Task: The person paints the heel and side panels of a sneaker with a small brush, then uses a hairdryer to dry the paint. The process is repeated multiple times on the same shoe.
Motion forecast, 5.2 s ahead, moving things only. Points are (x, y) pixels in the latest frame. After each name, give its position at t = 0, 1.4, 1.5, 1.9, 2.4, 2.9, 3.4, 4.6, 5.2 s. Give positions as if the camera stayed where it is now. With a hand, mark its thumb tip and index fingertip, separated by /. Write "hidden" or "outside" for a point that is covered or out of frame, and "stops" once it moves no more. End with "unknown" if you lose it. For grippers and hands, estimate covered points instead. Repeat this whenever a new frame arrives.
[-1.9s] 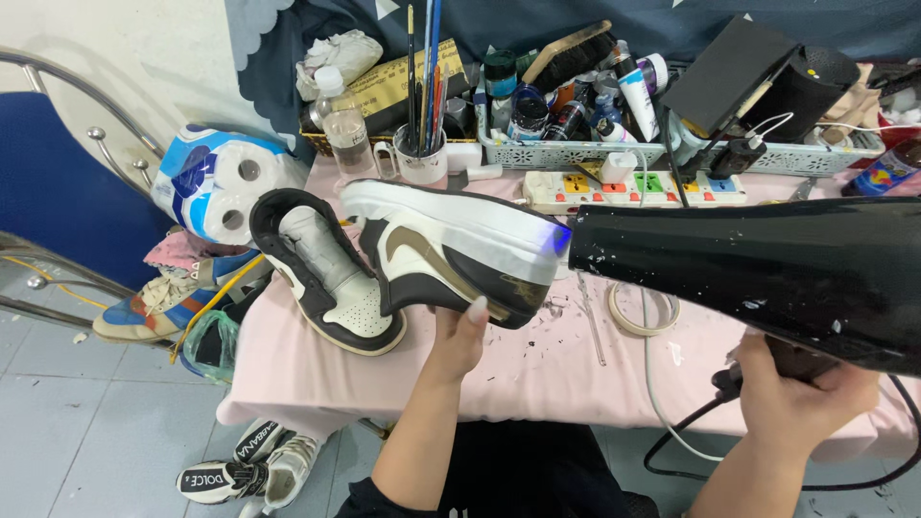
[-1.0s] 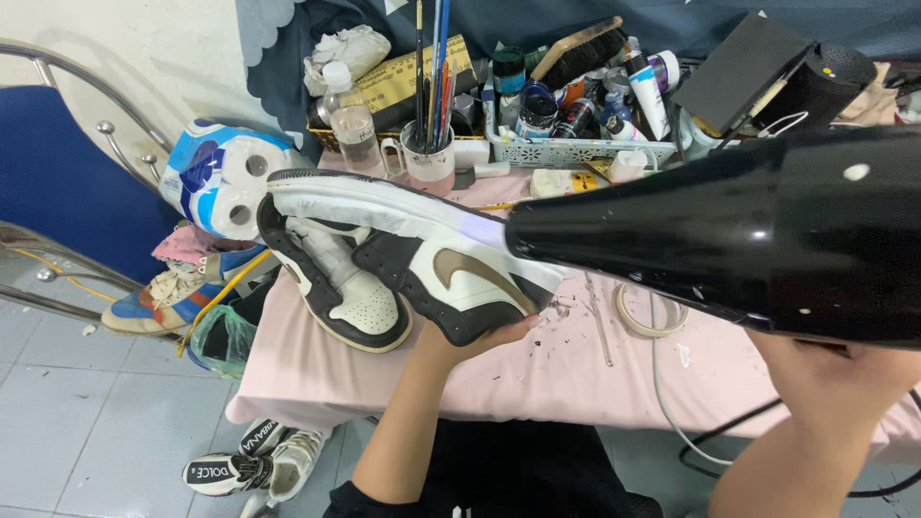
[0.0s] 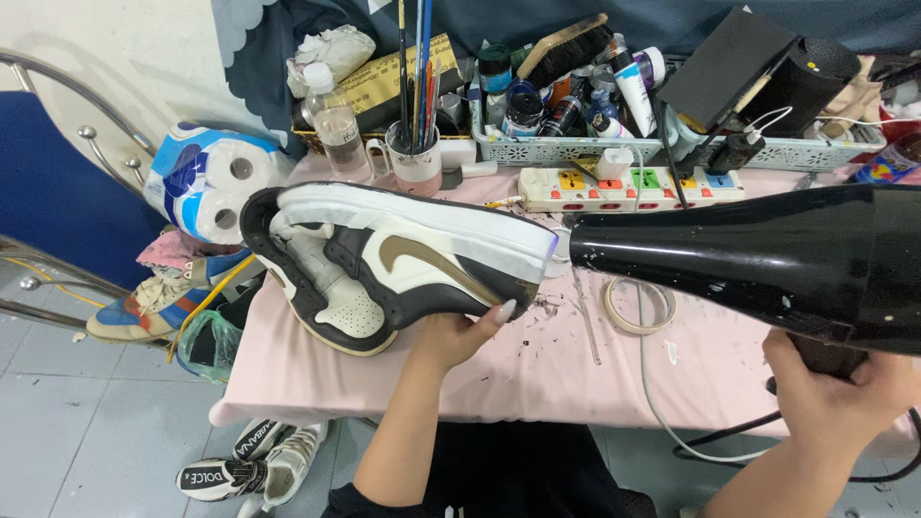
black, white and brown sneaker: (429, 253) (437, 238) (436, 241) (445, 241) (426, 240) (415, 240) (451, 223) (418, 261) (417, 263)
black hairdryer: (799, 269) (752, 244) (748, 250) (744, 232) (799, 226) (788, 172) (721, 224) (703, 221) (703, 221)
thin silver paintbrush: (586, 317) (586, 317) (586, 317) (586, 317) (586, 317) (586, 317) (586, 317) (625, 249) (625, 228)
left hand: (503, 313)/(501, 294) (369, 274)/(403, 230) (351, 277)/(390, 230) (414, 278)/(430, 232) (520, 304)/(513, 295) (514, 298)/(508, 275) (478, 279)/(451, 232) (341, 290)/(368, 250) (342, 292)/(371, 253)
right hand: (777, 329)/(813, 319) (718, 296)/(752, 291) (709, 300)/(738, 295) (711, 292)/(742, 279) (770, 293)/(807, 283) (748, 254)/(772, 257) (711, 269)/(757, 251) (648, 279)/(635, 251) (611, 220)/(608, 239)

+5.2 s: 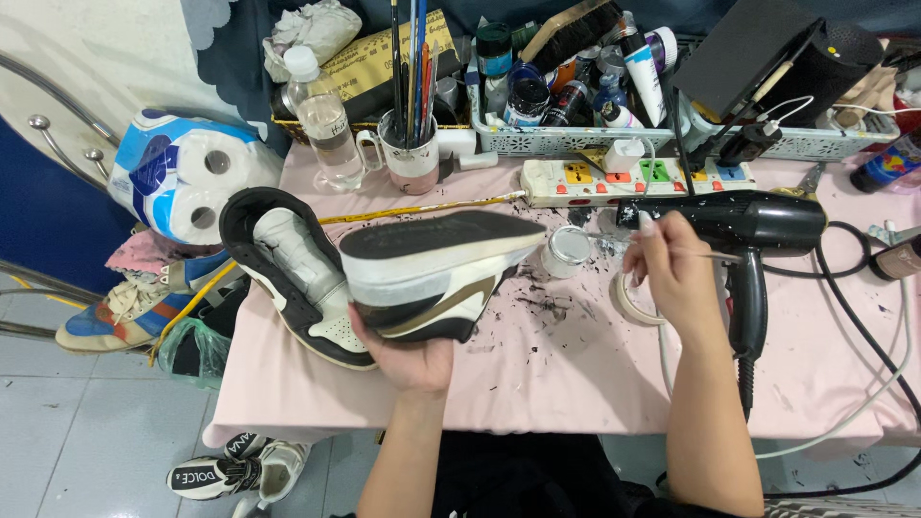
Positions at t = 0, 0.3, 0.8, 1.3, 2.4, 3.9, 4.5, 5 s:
black, white and brown sneaker: (429, 273) (463, 255) (466, 266) (485, 266) (511, 269) (577, 289) (585, 291) (591, 291)
thin silver paintbrush: (679, 250) (634, 242) (641, 241) (691, 233) (649, 315) (728, 454) (769, 423) (808, 460)
small jar of white paint: (566, 250) (582, 236) (596, 227) (591, 223) (591, 223) hidden hidden hidden
left hand: (348, 310)/(378, 263) (389, 278)/(423, 237) (392, 301)/(417, 262) (425, 310)/(455, 273) (471, 313)/(504, 271) (573, 345)/(565, 294) (589, 351)/(577, 292) (601, 351)/(585, 291)
right hand: (643, 225)/(638, 245) (605, 226)/(616, 238) (631, 218)/(625, 232) (690, 209)/(678, 226) (657, 285)/(651, 307) (711, 399)/(728, 399) (786, 389)/(767, 406) (806, 395)/(822, 423)

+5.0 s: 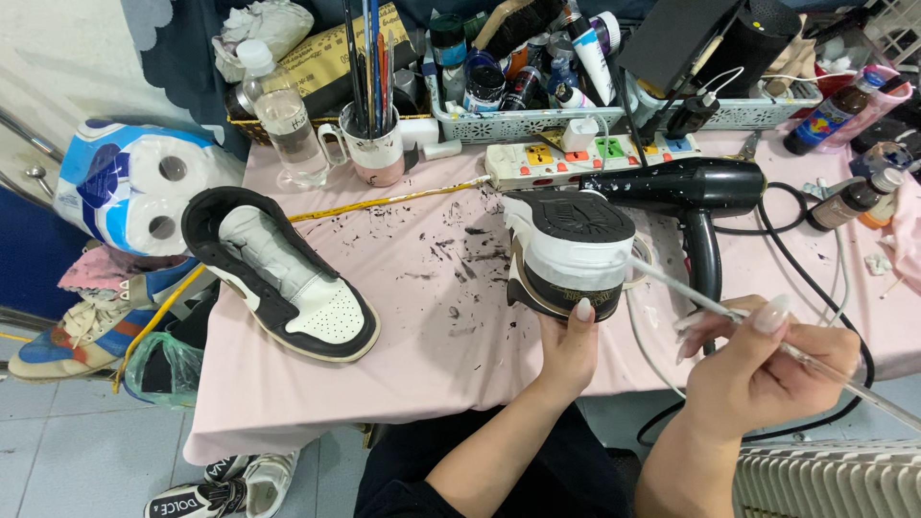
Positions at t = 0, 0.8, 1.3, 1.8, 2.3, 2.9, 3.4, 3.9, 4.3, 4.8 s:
thin silver paintbrush: (777, 345) (749, 373) (732, 367) (738, 365) (758, 365) (772, 371) (724, 363) (756, 370) (778, 361) (747, 361)
right hand: (766, 305)/(781, 330) (687, 311)/(702, 324) (694, 316)/(708, 332) (696, 306)/(707, 324) (726, 310)/(732, 329) (753, 322)/(766, 333) (678, 307)/(696, 317) (715, 308)/(717, 330) (756, 307)/(757, 330) (711, 309)/(721, 327)

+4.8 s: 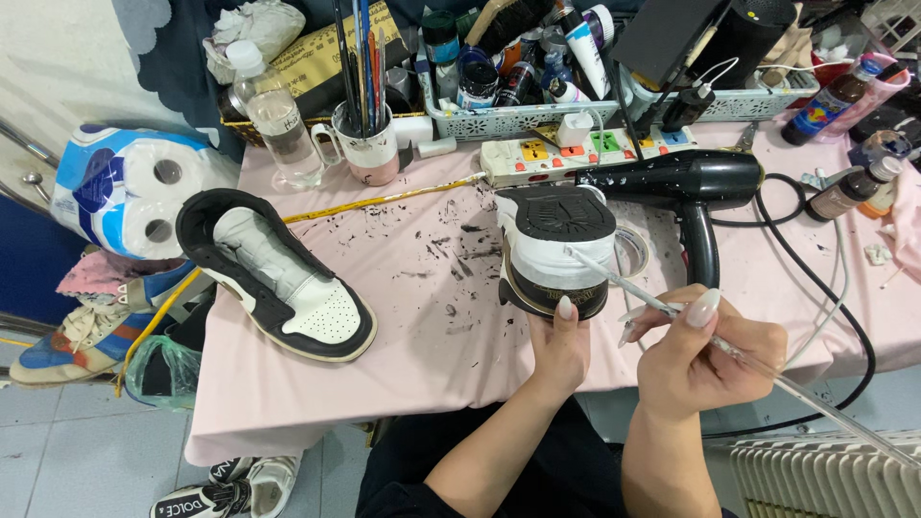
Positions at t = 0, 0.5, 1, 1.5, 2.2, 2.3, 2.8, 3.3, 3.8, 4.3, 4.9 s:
black, white and brown sneaker: (555, 250) (547, 251) (536, 253) (534, 252) (534, 254) (536, 255) (527, 260) stops
thin silver paintbrush: (741, 357) (745, 350) (703, 369) (706, 369) (678, 380) (632, 386) (687, 343) (675, 359) (695, 357) (696, 356) (715, 345)
left hand: (567, 303)/(545, 262) (552, 297)/(530, 258) (534, 305)/(523, 261) (533, 307)/(525, 264) (529, 312)/(520, 269) (531, 308)/(527, 276) (516, 314)/(511, 272) stops
right hand: (704, 305)/(716, 323) (722, 305)/(727, 321) (680, 314)/(679, 317) (667, 314)/(676, 317) (653, 331)/(663, 339) (596, 335)/(613, 341) (656, 308)/(672, 317) (633, 312)/(656, 319) (658, 309)/(677, 323) (660, 308)/(675, 324) (688, 301)/(695, 316)

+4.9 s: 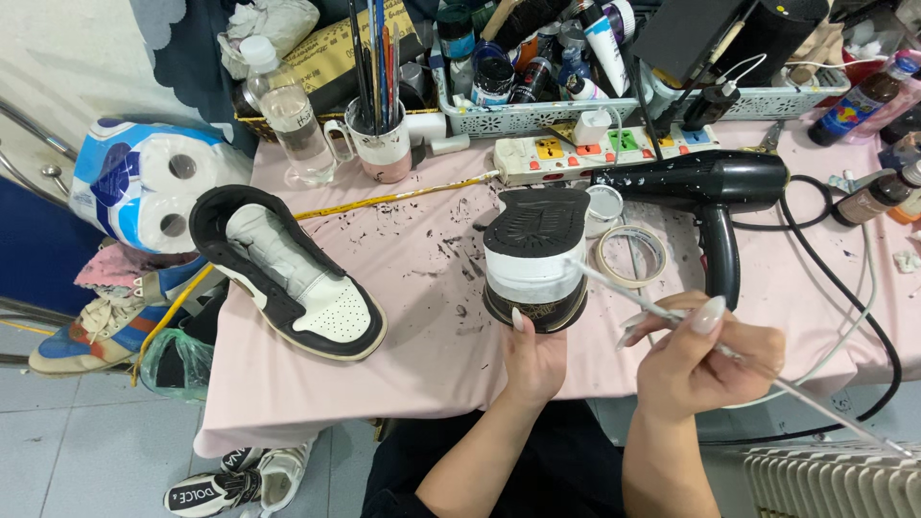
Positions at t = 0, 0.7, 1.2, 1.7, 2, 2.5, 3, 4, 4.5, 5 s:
black, white and brown sneaker: (535, 259) (522, 254) (512, 253) (489, 248) (491, 246) (481, 242) (475, 243) (464, 244) (462, 245) (470, 243)
thin silver paintbrush: (734, 355) (714, 331) (706, 311) (668, 273) (606, 295) (611, 273) (613, 301) (640, 184) (654, 189) (595, 262)
left hand: (521, 315)/(525, 269) (497, 312)/(517, 264) (477, 304)/(496, 260) (440, 296)/(468, 252) (443, 291)/(473, 248) (429, 288)/(459, 248) (421, 288)/(453, 248) (402, 288)/(435, 251) (399, 289)/(426, 252) (407, 288)/(442, 248)
right hand: (707, 309)/(713, 324) (694, 292)/(696, 311) (689, 272)/(683, 291) (656, 243)/(656, 260) (569, 282)/(595, 270) (583, 261)/(605, 255) (563, 273)/(591, 272) (624, 180)/(636, 189) (653, 168)/(660, 186) (566, 249)/(589, 249)

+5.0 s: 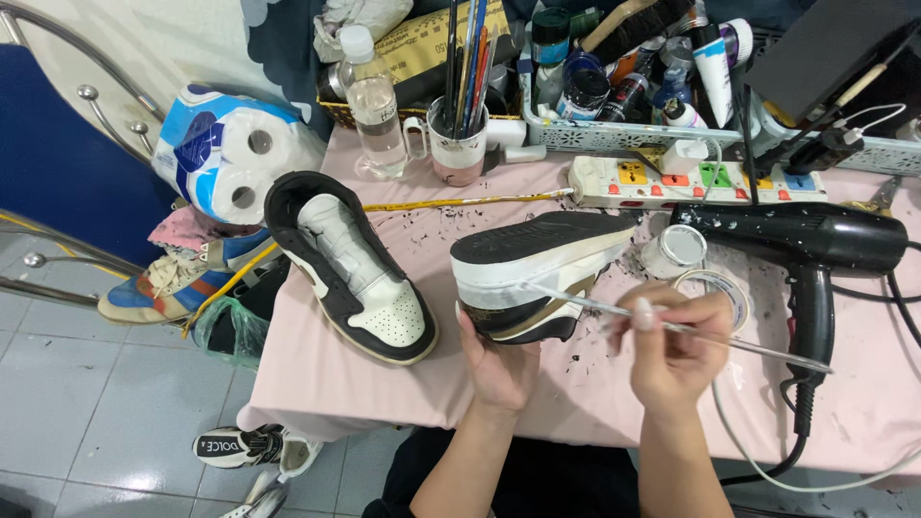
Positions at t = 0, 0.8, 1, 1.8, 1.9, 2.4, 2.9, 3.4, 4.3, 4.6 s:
thin silver paintbrush: (676, 328) (701, 340) (643, 364) (713, 368) (707, 372) (700, 355) (681, 339) (715, 336) (715, 331) (726, 315)
right hand: (643, 307)/(671, 311) (660, 310)/(693, 312) (601, 346)/(635, 342) (665, 322)/(701, 332) (665, 340)/(698, 347) (661, 329)/(694, 331) (648, 315)/(679, 317) (683, 307)/(710, 318) (695, 306)/(707, 318) (701, 283)/(714, 301)

